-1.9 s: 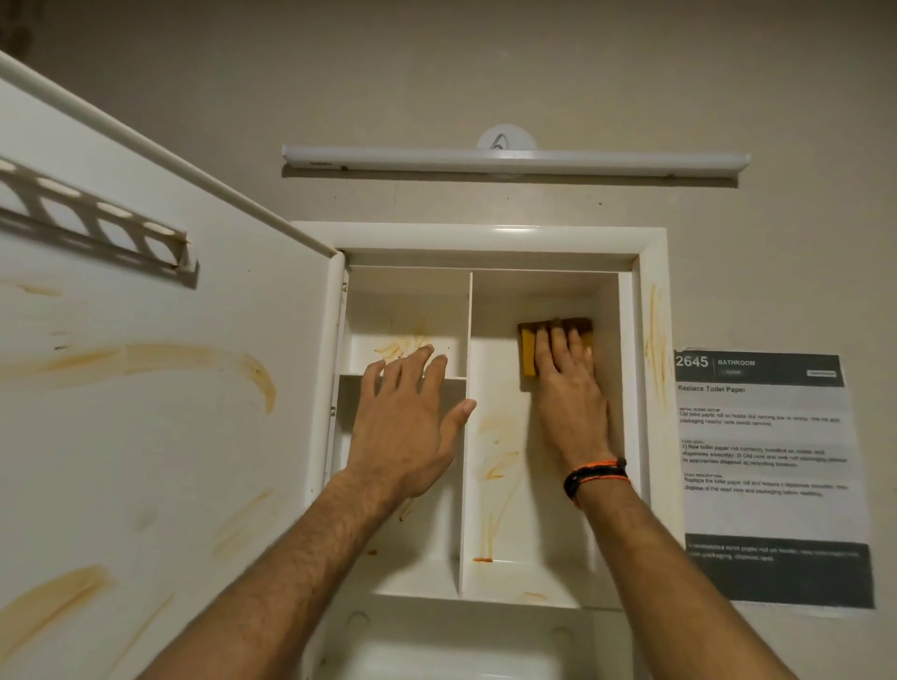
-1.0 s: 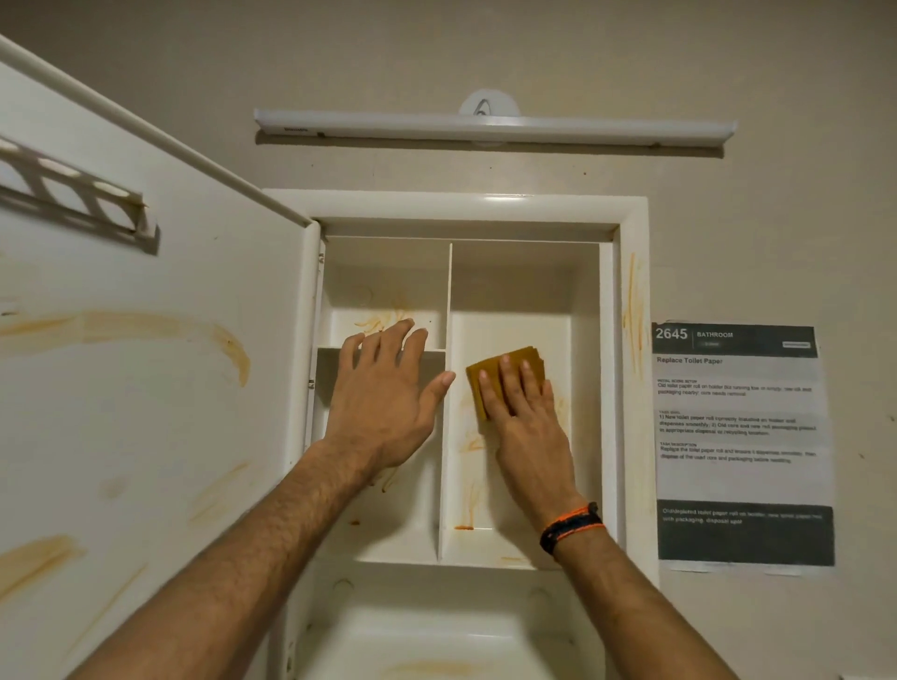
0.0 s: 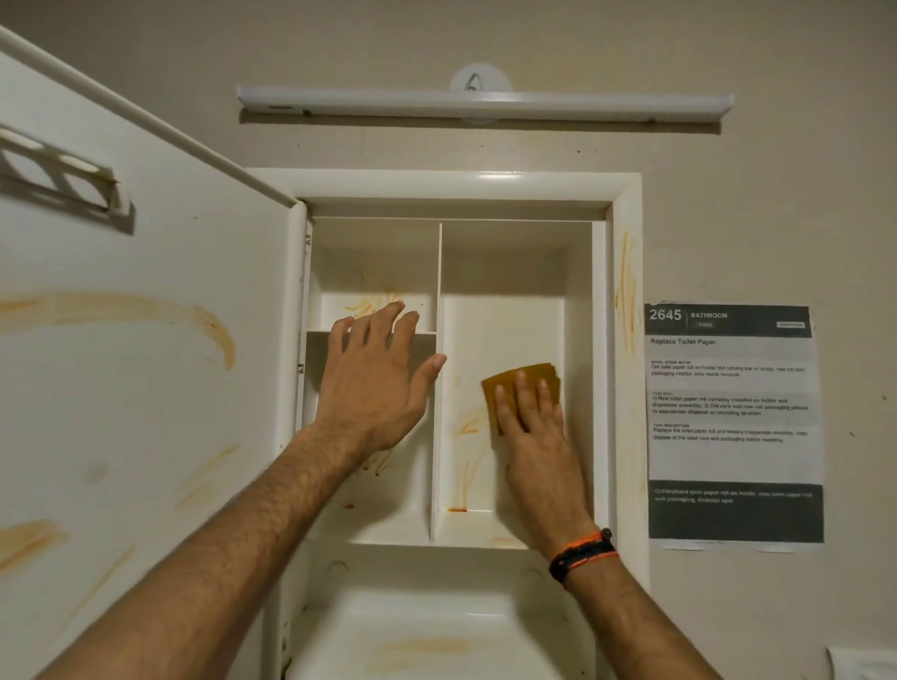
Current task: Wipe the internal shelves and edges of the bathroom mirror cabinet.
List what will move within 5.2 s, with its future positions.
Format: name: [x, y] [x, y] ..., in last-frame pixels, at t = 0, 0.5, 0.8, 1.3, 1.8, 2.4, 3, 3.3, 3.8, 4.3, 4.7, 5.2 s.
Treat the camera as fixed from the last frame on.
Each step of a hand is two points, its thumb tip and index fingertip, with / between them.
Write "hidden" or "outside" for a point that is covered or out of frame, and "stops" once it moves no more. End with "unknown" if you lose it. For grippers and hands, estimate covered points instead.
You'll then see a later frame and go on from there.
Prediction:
folded mustard-yellow cleaning cloth: [521, 397] [509, 390] [478, 406] [528, 433] [513, 436] [474, 473] [481, 436] [466, 492] [456, 516] [457, 522] [449, 516] [505, 516]
right hand: [525, 441]/[510, 375] [495, 424]/[495, 362] [471, 463]/[457, 403] [517, 478]/[512, 406] [515, 485]/[496, 418] [469, 502]/[459, 472] [515, 462]/[484, 423] [476, 509]/[451, 497] [483, 515]/[444, 507] [483, 522]/[443, 518] [471, 517]/[444, 521] [485, 481]/[474, 473]

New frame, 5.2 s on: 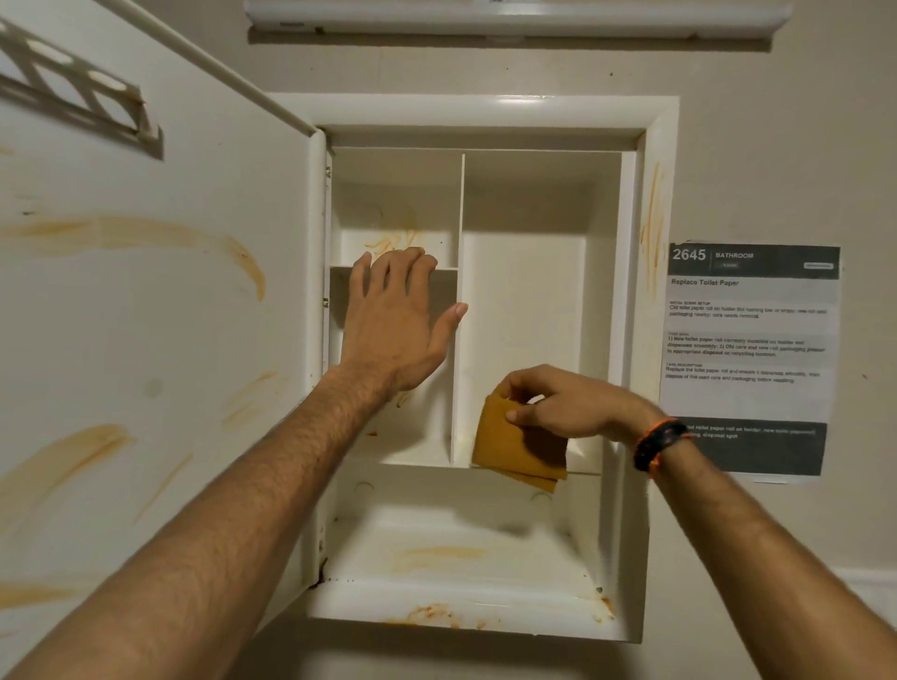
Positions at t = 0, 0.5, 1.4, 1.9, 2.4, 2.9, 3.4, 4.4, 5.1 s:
folded mustard-yellow cleaning cloth: [520, 443] [482, 449] [462, 446] [516, 442] [517, 456] [506, 211] [498, 263] [531, 251] [513, 376]
right hand: [503, 411]/[491, 405] [487, 441]/[477, 447] [471, 453]/[468, 468] [511, 445]/[525, 466] [546, 451]/[505, 419] [532, 239]/[513, 188] [501, 287]/[478, 240] [554, 267]/[529, 229] [524, 392]/[492, 359]

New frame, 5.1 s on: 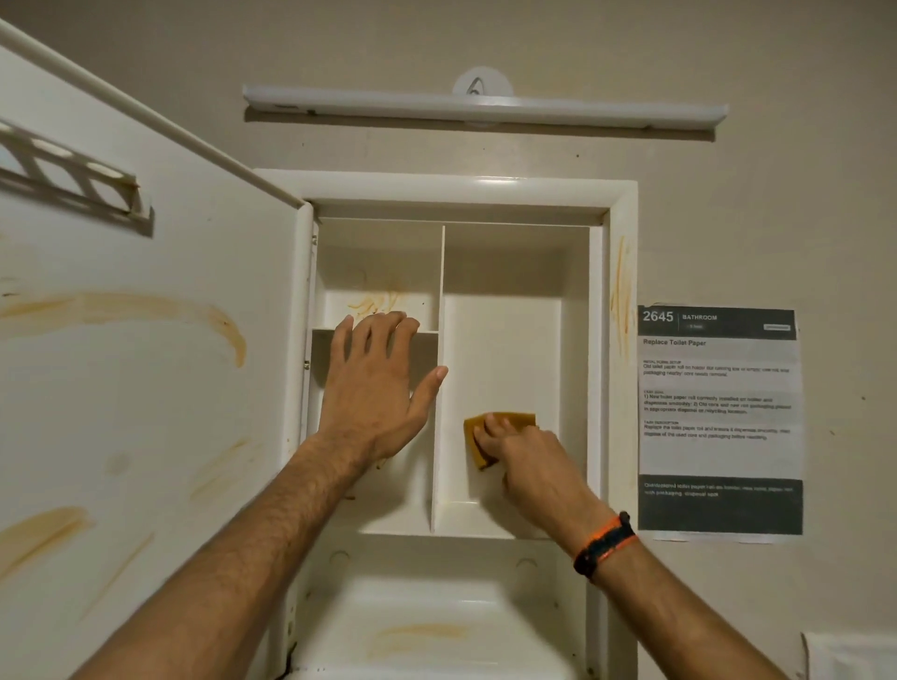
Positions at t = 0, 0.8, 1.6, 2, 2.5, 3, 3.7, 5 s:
folded mustard-yellow cleaning cloth: [495, 436] [519, 278] [504, 498] [506, 475] [447, 387] [353, 326] [356, 256] [392, 300]
left hand: [438, 365]/[410, 323] [437, 364]/[408, 324] [439, 365]/[410, 323] [441, 368]/[408, 308] [442, 381]/[428, 373] [343, 309]/[339, 319] [365, 287]/[361, 280] [382, 314]/[374, 304]
right hand: [506, 453]/[474, 418] [527, 291]/[510, 287] [527, 510]/[513, 508] [520, 461]/[490, 456] [455, 370]/[446, 365] [459, 311]/[470, 299] [429, 304]/[436, 317] [431, 304]/[447, 324]

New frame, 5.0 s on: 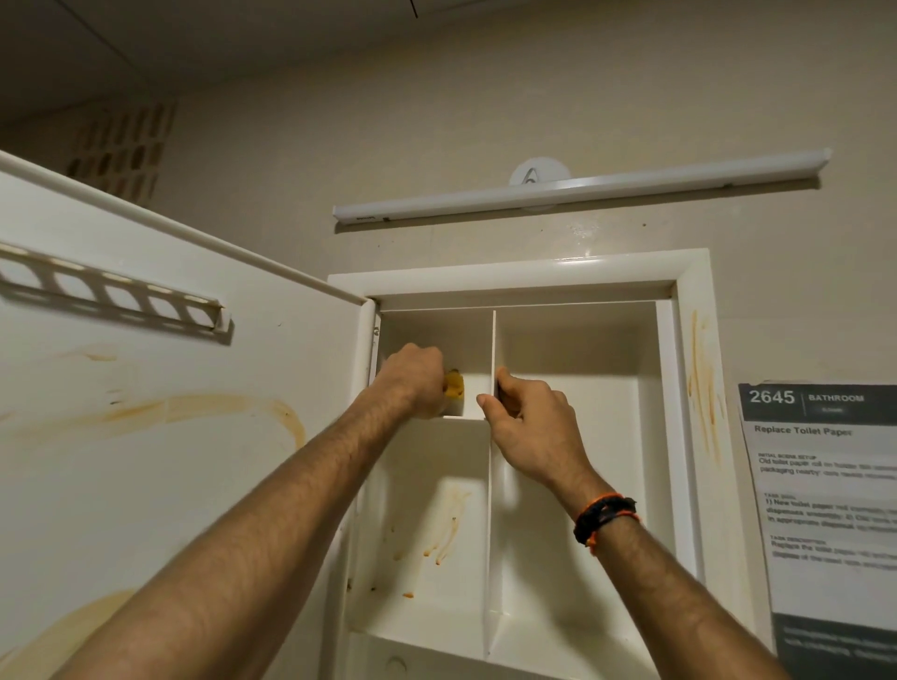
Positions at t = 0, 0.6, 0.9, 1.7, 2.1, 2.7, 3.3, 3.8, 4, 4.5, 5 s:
folded mustard-yellow cleaning cloth: [451, 383] [431, 400] [414, 367] [408, 332] [468, 348] [463, 407] [441, 408] [458, 412] [436, 443] [427, 514] [384, 445]
left hand: [440, 398]/[434, 387] [418, 388]/[443, 400] [395, 355]/[405, 353] [415, 345]/[412, 341] [465, 371]/[470, 342] [440, 398]/[470, 408] [413, 397]/[417, 408] [417, 405]/[462, 395] [402, 434]/[440, 421] [423, 524]/[422, 520] [385, 451]/[390, 448]
right hand: [482, 390]/[499, 410] [481, 390]/[499, 413] [482, 390]/[496, 412] [485, 392]/[488, 399] [483, 392]/[485, 390] [485, 393]/[495, 408] stops

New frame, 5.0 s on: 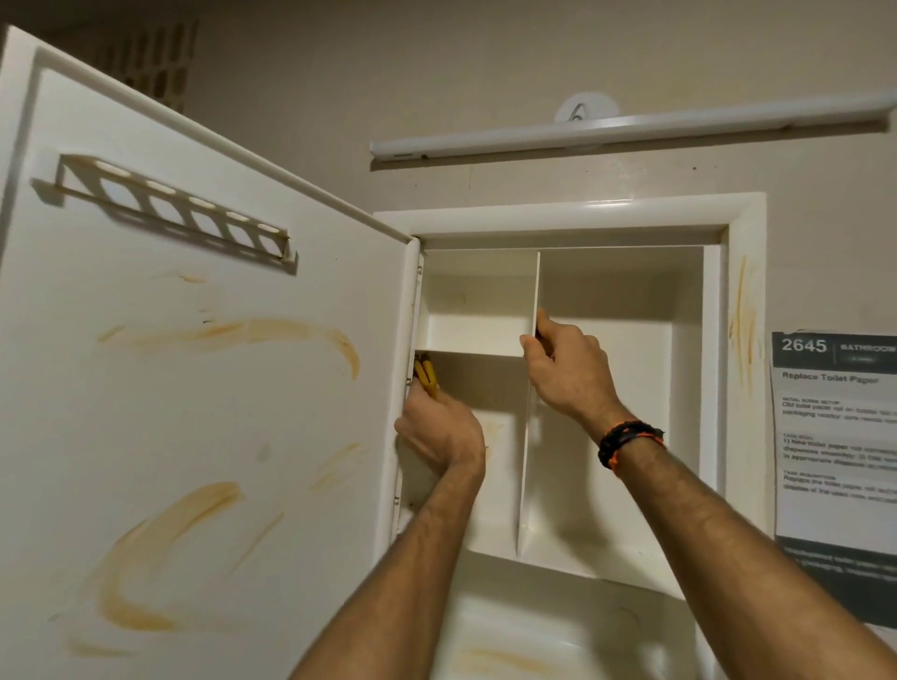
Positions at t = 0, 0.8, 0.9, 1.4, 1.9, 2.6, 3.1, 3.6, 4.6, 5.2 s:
folded mustard-yellow cleaning cloth: [426, 377] [486, 384] [494, 386] [449, 395] [490, 418] [446, 431] [487, 442] [485, 476] [513, 509] [460, 477]
left hand: [428, 383]/[431, 381] [506, 405]/[510, 398] [514, 411]/[519, 401] [456, 439]/[457, 386] [488, 461]/[495, 388] [449, 480]/[444, 403] [489, 491]/[492, 410] [485, 522]/[499, 452] [501, 525]/[497, 535] [444, 470]/[456, 455]
right hand: [527, 332]/[536, 345] [528, 330]/[532, 325] [528, 330]/[530, 324] [527, 330]/[528, 325] [528, 332]/[530, 329] [528, 331]/[531, 323] [528, 331]/[529, 325] [527, 330]/[527, 329] stops

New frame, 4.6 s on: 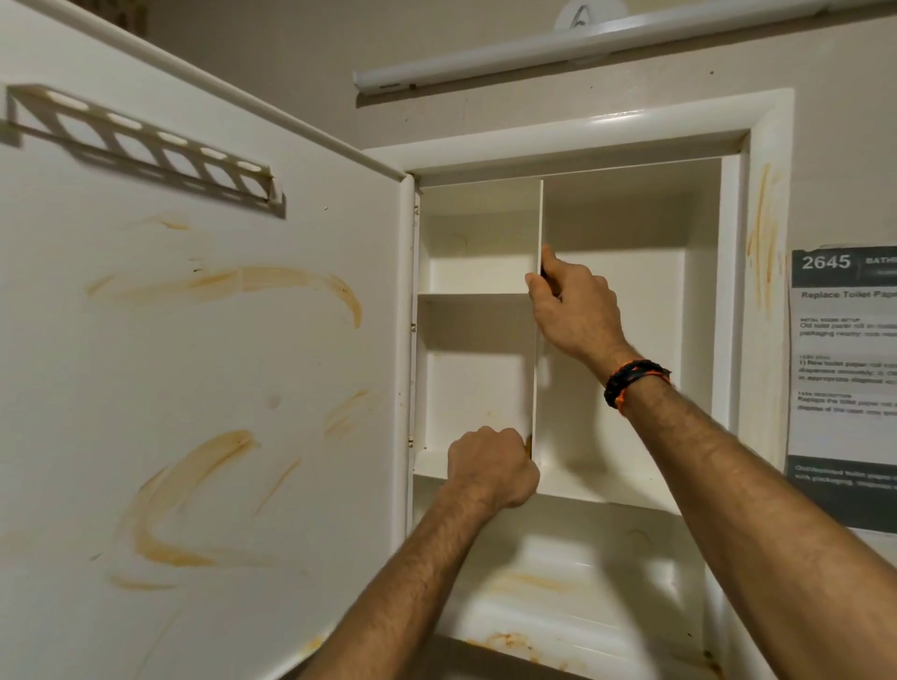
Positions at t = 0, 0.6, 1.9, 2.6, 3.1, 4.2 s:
folded mustard-yellow cleaning cloth: [526, 446] [471, 419] [488, 437] [501, 416] [514, 473] hidden
left hand: [514, 462]/[511, 472] [455, 412]/[466, 398] [462, 443]/[490, 442] [498, 442]/[522, 393] [488, 478]/[511, 478] [460, 448]/[457, 443]
right hand: [535, 268]/[535, 268] [536, 270]/[536, 273] [532, 483]/[543, 451] [530, 481]/[537, 473] [529, 479]/[534, 475] [527, 491]/[539, 465]

